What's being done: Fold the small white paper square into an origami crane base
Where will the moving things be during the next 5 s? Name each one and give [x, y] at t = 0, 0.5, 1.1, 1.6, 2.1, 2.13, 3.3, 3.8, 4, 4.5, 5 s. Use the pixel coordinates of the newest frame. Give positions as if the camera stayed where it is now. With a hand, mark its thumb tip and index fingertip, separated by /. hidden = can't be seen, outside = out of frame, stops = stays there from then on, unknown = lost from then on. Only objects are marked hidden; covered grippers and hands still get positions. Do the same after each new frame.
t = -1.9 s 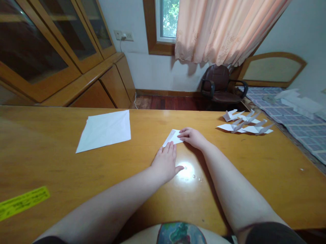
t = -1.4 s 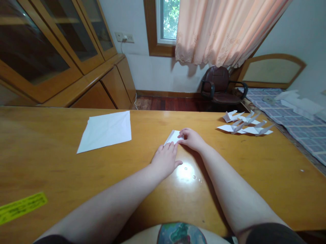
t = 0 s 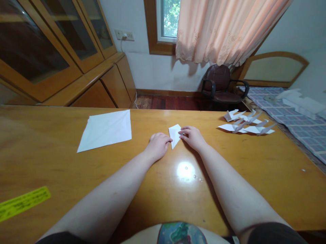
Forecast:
small folded white paper: [175, 135] [173, 139] [173, 139] [173, 139] [171, 137] [171, 137] [173, 136] [174, 137] [175, 137] [177, 139] [180, 140]
left hand: [169, 143]/[173, 142] [175, 149]/[176, 143] [173, 146]/[174, 146] [174, 146]/[174, 145] [174, 149]/[173, 143] [174, 150]/[173, 144] [171, 139]/[169, 135] [170, 135]/[172, 131] [171, 136]/[172, 132] [174, 137]/[174, 134] [176, 138]/[177, 135]
right hand: [180, 136]/[178, 134] [177, 149]/[171, 136] [175, 151]/[170, 135] [177, 153]/[170, 135] [177, 154]/[171, 136] [177, 154]/[171, 136] [177, 139]/[175, 134] [178, 138]/[176, 133] [178, 137]/[176, 134] [180, 135]/[180, 134] [181, 134]/[182, 136]

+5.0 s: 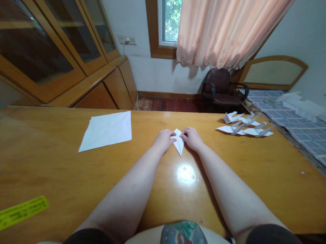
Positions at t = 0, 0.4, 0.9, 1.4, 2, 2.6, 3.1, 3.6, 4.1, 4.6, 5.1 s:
left hand: [175, 140]/[176, 136] [175, 140]/[177, 136] [175, 139]/[176, 135] [177, 140]/[178, 138] [181, 145]/[178, 138] stops
right hand: [180, 135]/[181, 137] [180, 135]/[181, 137] [180, 134]/[181, 136] [180, 134]/[181, 136] [186, 133]/[186, 133] [185, 135]/[183, 135] stops

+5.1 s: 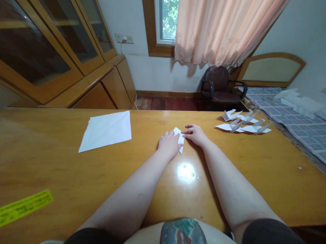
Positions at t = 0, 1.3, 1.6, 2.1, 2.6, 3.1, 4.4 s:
left hand: [182, 145]/[179, 136] [174, 137]/[174, 135] [174, 136]/[174, 136] [174, 135]/[175, 135] [174, 135]/[176, 136] [178, 142]/[177, 135] [180, 143]/[178, 132]
right hand: [183, 135]/[181, 132] [179, 140]/[177, 136] [179, 141]/[176, 137] [180, 140]/[175, 131] [181, 140]/[178, 134] [180, 139]/[177, 133] [179, 139]/[180, 128]

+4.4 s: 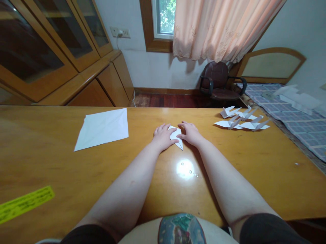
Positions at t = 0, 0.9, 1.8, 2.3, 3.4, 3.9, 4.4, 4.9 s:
right hand: [178, 136]/[178, 126] [179, 132]/[182, 123] [176, 139]/[181, 122] [177, 147]/[180, 123] [177, 142]/[181, 123] [175, 146]/[176, 123] [176, 136]/[176, 128] [177, 132]/[179, 133]

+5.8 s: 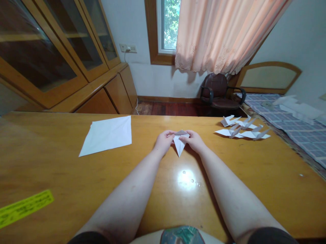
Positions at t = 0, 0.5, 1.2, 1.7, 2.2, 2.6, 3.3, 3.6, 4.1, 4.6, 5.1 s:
left hand: [176, 135]/[177, 134] [175, 135]/[177, 133] [179, 138]/[175, 138] [178, 138]/[176, 134] [179, 139]/[179, 135] [179, 139]/[179, 136] [180, 140]/[179, 136] [181, 139]/[180, 136] [179, 136]/[179, 134] stops
right hand: [180, 138]/[180, 136] [182, 136]/[181, 136] [182, 139]/[179, 137] [183, 133]/[185, 137] [184, 133]/[185, 138] [182, 135]/[183, 138] [181, 137]/[183, 140] [183, 136]/[184, 140] [180, 138]/[179, 140] [180, 138]/[179, 138] [182, 136]/[179, 138]

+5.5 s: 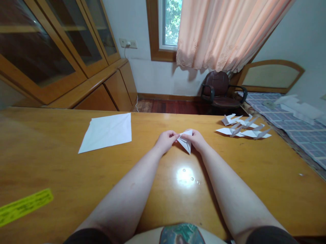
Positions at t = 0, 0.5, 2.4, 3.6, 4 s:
small folded white paper: [185, 141] [185, 143] [184, 139] [180, 135] [181, 132]
left hand: [180, 135]/[178, 139] [180, 135]/[179, 140] [177, 132]/[176, 134] [181, 137]/[176, 125] [178, 133]/[176, 125]

